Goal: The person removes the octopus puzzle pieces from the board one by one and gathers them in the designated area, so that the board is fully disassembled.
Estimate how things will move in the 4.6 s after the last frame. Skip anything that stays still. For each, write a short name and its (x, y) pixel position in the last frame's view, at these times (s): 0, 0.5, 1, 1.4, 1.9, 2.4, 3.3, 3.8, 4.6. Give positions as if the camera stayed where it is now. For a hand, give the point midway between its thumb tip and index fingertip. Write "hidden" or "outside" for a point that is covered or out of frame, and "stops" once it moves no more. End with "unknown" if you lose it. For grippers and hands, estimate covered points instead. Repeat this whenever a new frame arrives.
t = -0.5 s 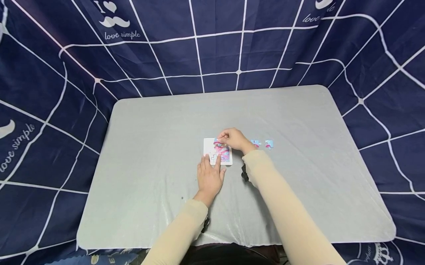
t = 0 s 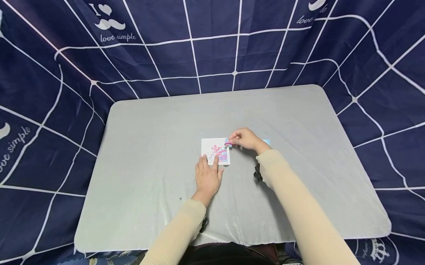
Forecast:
blue puzzle piece with pink stripe: (228, 144) (238, 153) (239, 155) (238, 154) (238, 154) (238, 155) hidden hidden hidden
right hand: (236, 141) (245, 150) (247, 152) (247, 152) (247, 152) (245, 150) (229, 149) (221, 145) (220, 149)

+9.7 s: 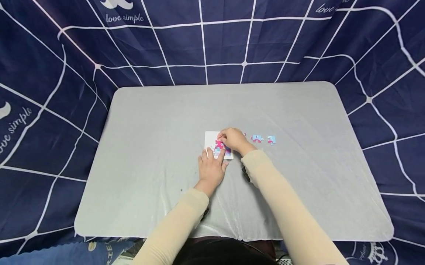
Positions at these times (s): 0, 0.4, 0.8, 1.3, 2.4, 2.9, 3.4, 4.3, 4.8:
mostly pink puzzle piece: (220, 145) (220, 144) (217, 139) (227, 139) (257, 148) (257, 150) (257, 150) hidden hidden
right hand: (226, 139) (225, 138) (225, 134) (236, 134) (264, 145) (265, 146) (262, 144) (234, 141) (232, 142)

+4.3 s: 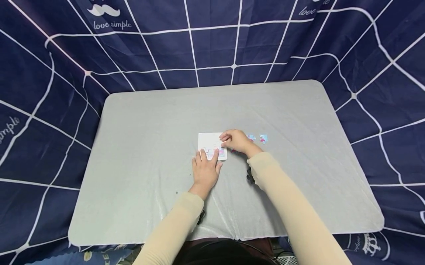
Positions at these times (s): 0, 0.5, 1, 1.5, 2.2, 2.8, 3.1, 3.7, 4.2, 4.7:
blue and magenta puzzle piece: (220, 145) (221, 145) (219, 145) (219, 145) (220, 145) (233, 135) (242, 135) (257, 144) (264, 149) (266, 151)
right hand: (228, 142) (225, 143) (226, 143) (225, 143) (227, 142) (240, 131) (249, 132) (265, 142) (273, 148) (275, 150)

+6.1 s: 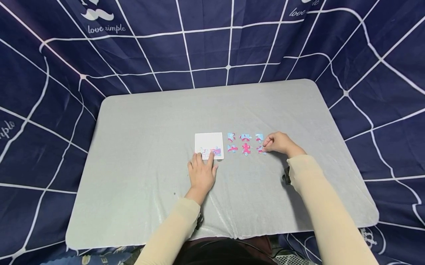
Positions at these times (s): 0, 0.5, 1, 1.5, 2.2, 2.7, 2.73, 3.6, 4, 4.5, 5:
right hand: (272, 149) (272, 149) (272, 149) (261, 144) (234, 142) (218, 143) (217, 143) (207, 149) stops

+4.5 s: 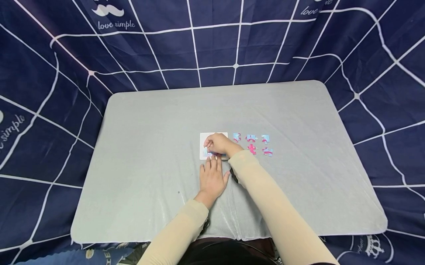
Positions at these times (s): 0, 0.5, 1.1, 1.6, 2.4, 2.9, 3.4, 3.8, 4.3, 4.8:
blue and purple corner puzzle piece: (206, 152) (205, 151) (216, 144) (227, 145) (234, 157) (237, 162) stops
right hand: (212, 150) (212, 148) (222, 139) (234, 140) (242, 153) (245, 160) (247, 161) (247, 161) (247, 159) (241, 155)

